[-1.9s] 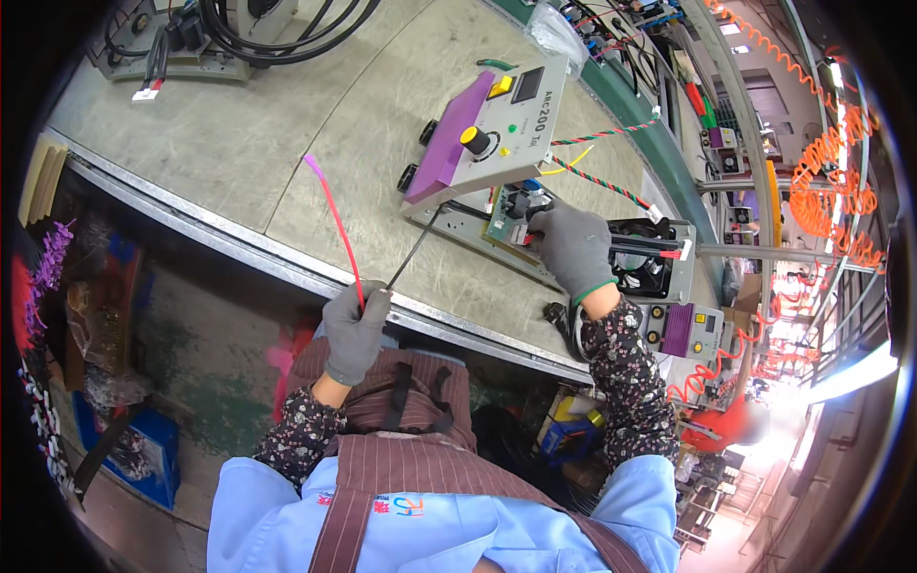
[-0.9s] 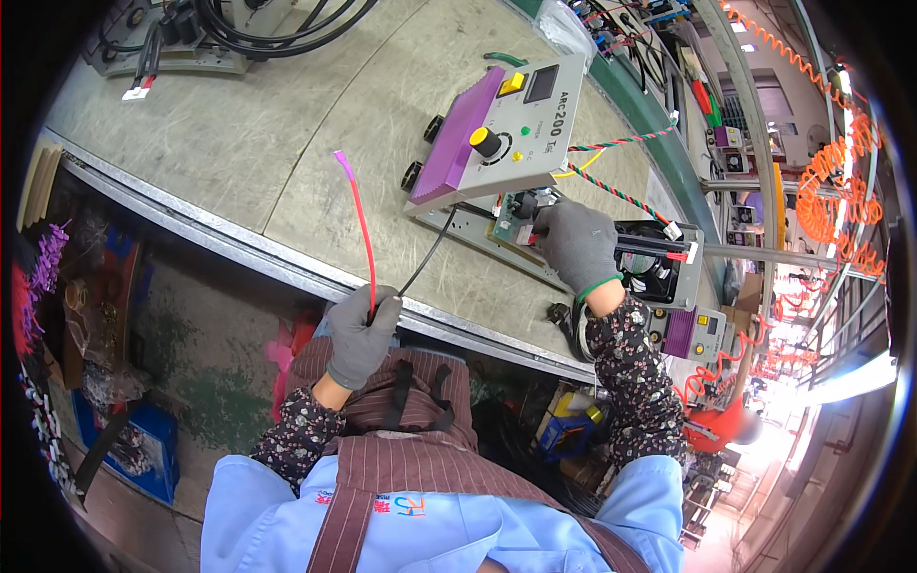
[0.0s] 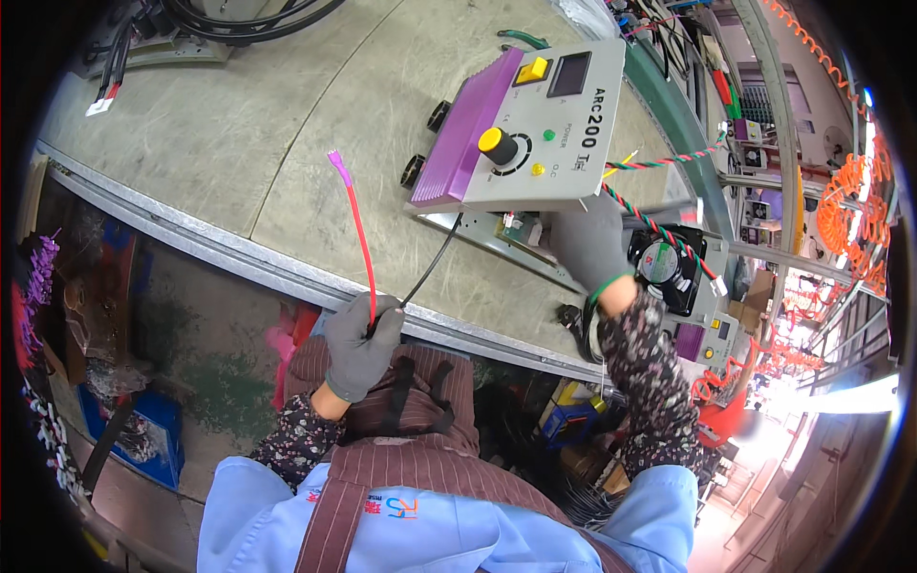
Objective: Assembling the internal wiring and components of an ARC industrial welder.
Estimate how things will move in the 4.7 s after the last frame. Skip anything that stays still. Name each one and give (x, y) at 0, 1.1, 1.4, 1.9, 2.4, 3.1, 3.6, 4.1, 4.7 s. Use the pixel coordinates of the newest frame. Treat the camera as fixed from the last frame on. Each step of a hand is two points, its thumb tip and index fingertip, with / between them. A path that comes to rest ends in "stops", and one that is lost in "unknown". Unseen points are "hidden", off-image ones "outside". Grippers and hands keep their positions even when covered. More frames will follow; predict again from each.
red wire with purple terminals: (361, 236) (477, 292) (445, 250) (437, 250) (434, 252) (458, 242) (598, 191) (637, 218) (636, 229)
black wire with purple terminal: (434, 262) (525, 350) (760, 86) (670, 191) (663, 147) (645, 139) stops
left hand: (396, 311)/(393, 310) (453, 359)/(456, 347) (433, 299)/(436, 286) (426, 302)/(432, 286) (424, 305)/(426, 289) (438, 296)/(442, 287) (487, 307)/(486, 290) (467, 291)/(466, 273) (466, 294)/(466, 278)
right hand: (551, 228)/(554, 222) (637, 201)/(614, 186) (778, 121)/(767, 102) (589, 181)/(592, 182) (578, 175)/(581, 178) (568, 170)/(566, 161) (596, 193)/(586, 185) (555, 175)/(550, 175) (552, 177)/(549, 175)

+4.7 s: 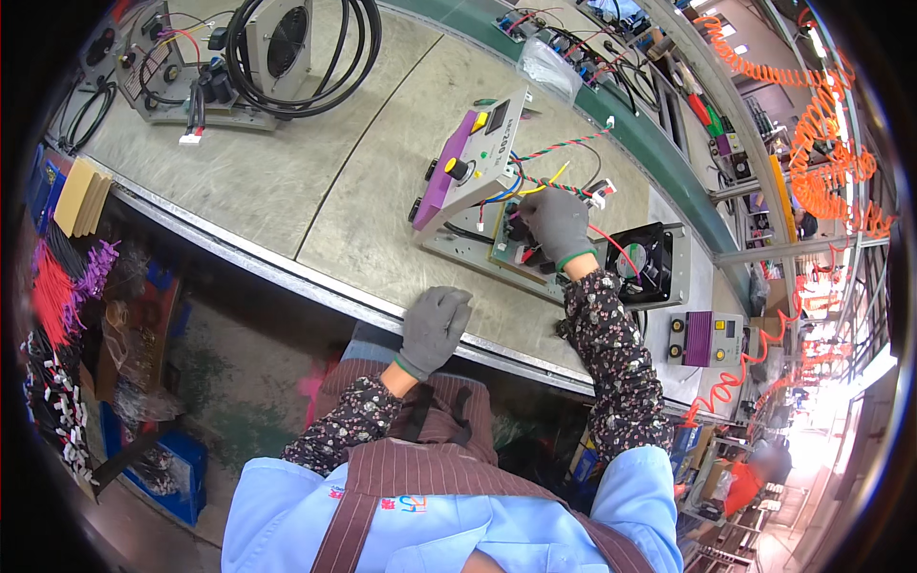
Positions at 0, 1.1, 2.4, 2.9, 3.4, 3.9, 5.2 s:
red wire with purple terminals: (608, 239) (679, 257) (537, 160) (540, 154) (534, 151) (529, 148) (615, 174)
black wire with purple terminal: (593, 152) (593, 152) (593, 152) (593, 152) (593, 152) (593, 152) (525, 142)
welder chassis with circuit board and fan: (523, 244) (523, 244) (507, 238) (504, 237) (507, 240) (514, 238) (515, 237)
left hand: (467, 308)/(466, 296) (441, 221)/(425, 185) (449, 179)/(439, 153) (442, 182)/(430, 167) (450, 185)/(434, 173) (458, 189)/(445, 163) (444, 189)/(430, 164)
right hand: (529, 210)/(528, 209) (603, 254)/(598, 210) (493, 155)/(493, 151) (498, 152)/(498, 149) (499, 153)/(503, 152) (490, 154)/(491, 152) (524, 141)/(522, 136)

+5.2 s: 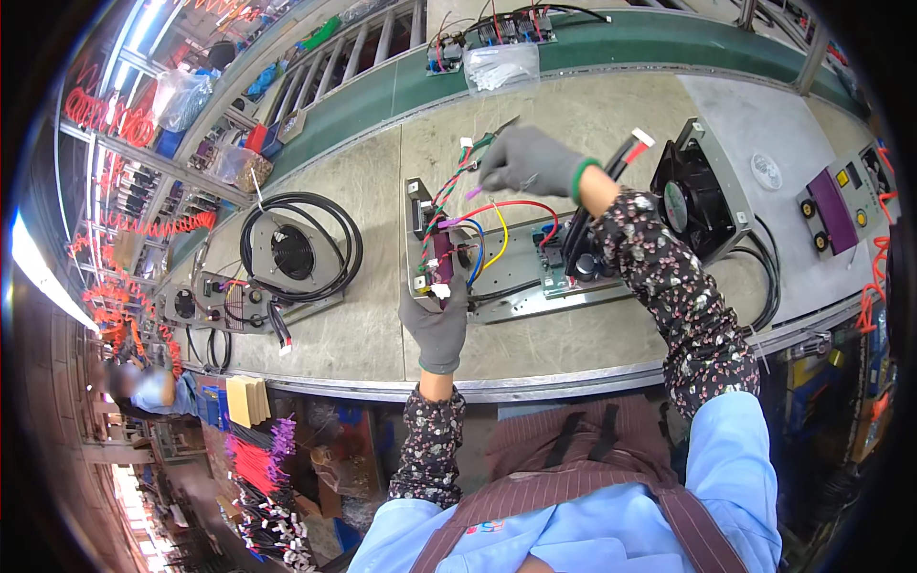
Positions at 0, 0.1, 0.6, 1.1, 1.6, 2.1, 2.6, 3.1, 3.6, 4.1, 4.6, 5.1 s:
black wire with purple terminal: (484, 188) (468, 204) (464, 214) (463, 215) (469, 220) (499, 202) hidden hidden hidden hidden hidden hidden
welder chassis with circuit board and fan: (559, 261) (554, 259) (554, 262) (553, 261) (561, 265) (554, 260) (555, 255) (572, 246) (590, 245) (570, 250) stops
coiled black power cord: (752, 279) (752, 279) (752, 279) (752, 279) (752, 279) (752, 279) (752, 279) (752, 279) (752, 279) (752, 279) (752, 279) (718, 254)
left hand: (459, 276)/(434, 267) (457, 277)/(434, 269) (454, 279)/(438, 281) (452, 280)/(437, 286) (458, 282)/(433, 272) (455, 274)/(440, 277) (448, 269)/(431, 264) (458, 256)/(431, 237) (471, 261)/(418, 239) (502, 341)/(466, 326) (495, 343)/(467, 326) (497, 346)/(473, 329)
right hand: (486, 185)/(486, 179) (472, 204)/(472, 198) (464, 215)/(465, 210) (463, 215)/(467, 210) (458, 217)/(460, 212) (473, 167)/(473, 161) (483, 168)/(479, 156) (529, 141)/(533, 122) (763, 319)/(782, 311) (742, 322)/(757, 314) (710, 320)/(758, 299) (699, 281)/(742, 249)

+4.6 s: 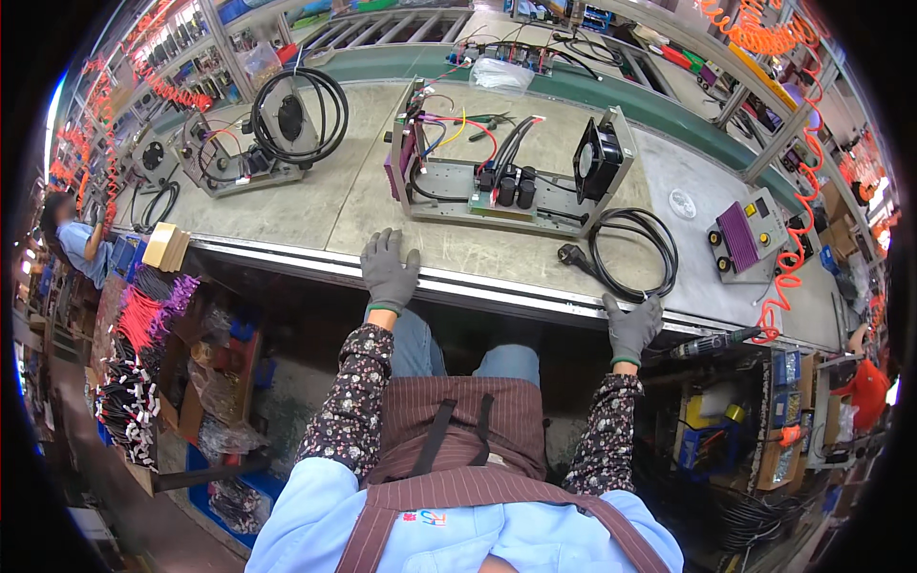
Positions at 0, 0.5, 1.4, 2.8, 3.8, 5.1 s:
welder chassis with circuit board and fan: (502, 189) (502, 189) (507, 190) (478, 139) (478, 139) (472, 144)
empty welder chassis with fan: (748, 233) (748, 233) (748, 233) (742, 241) (590, 272) (557, 279)
coiled black power cord: (630, 255) (623, 231) (621, 237) (597, 176) (597, 176) (559, 118)
left hand: (415, 252)/(397, 230) (416, 254)/(401, 233) (442, 224)/(386, 198) (446, 221)/(437, 195) (512, 235)/(507, 177) (384, 98)/(384, 98)
right hand: (608, 298)/(657, 294) (603, 264)/(647, 253) (606, 281)/(643, 259) (736, 253)/(748, 258) (482, 265)/(489, 241) (567, 95)/(574, 97)

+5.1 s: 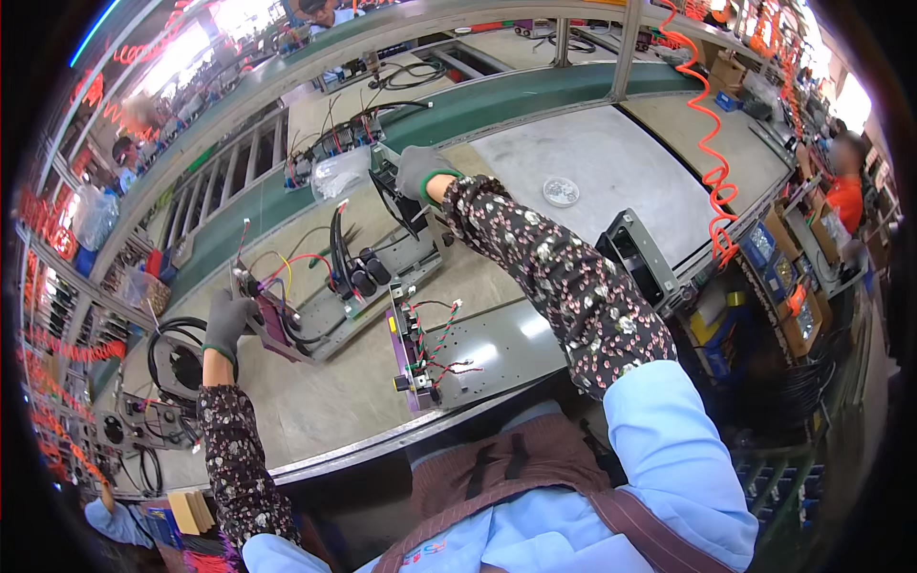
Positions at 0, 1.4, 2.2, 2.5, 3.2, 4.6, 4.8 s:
welder chassis with circuit board and fan: (351, 284) (582, 155) stops
empty welder chassis with fan: (509, 344) (509, 344) (511, 336) (496, 334) (416, 364) stops
coiled black power cord: (408, 205) (656, 177) (660, 227) stops
left hand: (250, 303)/(250, 301) (508, 108)/(503, 80) (429, 386)/(420, 379) (402, 371)/(396, 368) (277, 343)/(269, 331) (776, 282)/(778, 283) (779, 279)/(780, 280)
right hand: (401, 175)/(409, 169) (664, 148)/(665, 142) (641, 318)/(644, 291) (596, 309)/(603, 297) (643, 285)/(633, 276) (791, 323)/(794, 316) (791, 323)/(794, 317)

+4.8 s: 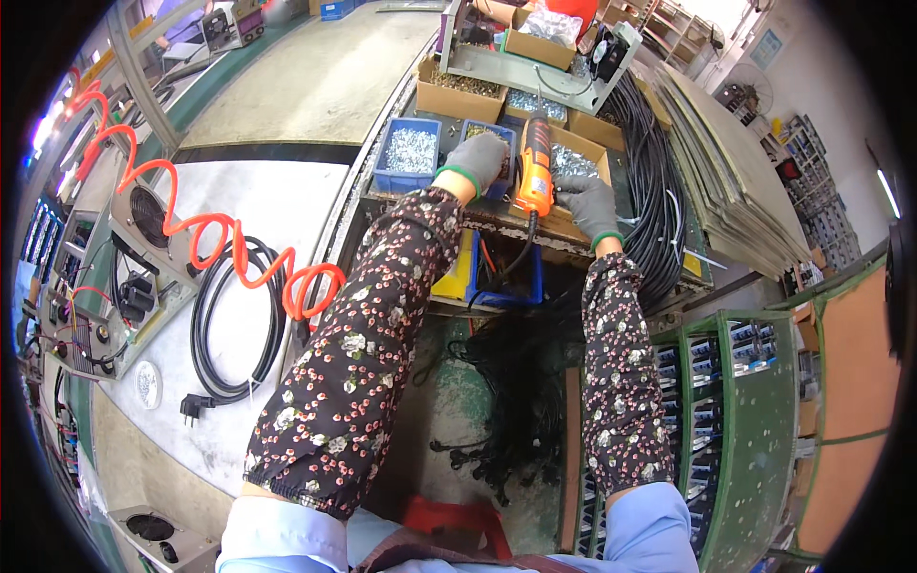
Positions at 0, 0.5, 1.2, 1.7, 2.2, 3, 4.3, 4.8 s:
handful of long silver screws: (570, 180) (577, 180) (317, 466) outside outside outside hidden hidden
handful of small brass screws: (490, 142) (414, 185) outside hidden hidden outside hidden hidden
left hand: (494, 158)/(498, 156) (438, 174)/(440, 174) outside outside outside outside outside (370, 544)/(372, 525)
right hand: (558, 197)/(557, 185) (566, 189)/(566, 175) (175, 354)/(164, 330) outside (204, 563)/(202, 563) outside/(182, 562) (463, 179)/(456, 176) (489, 477)/(474, 469)

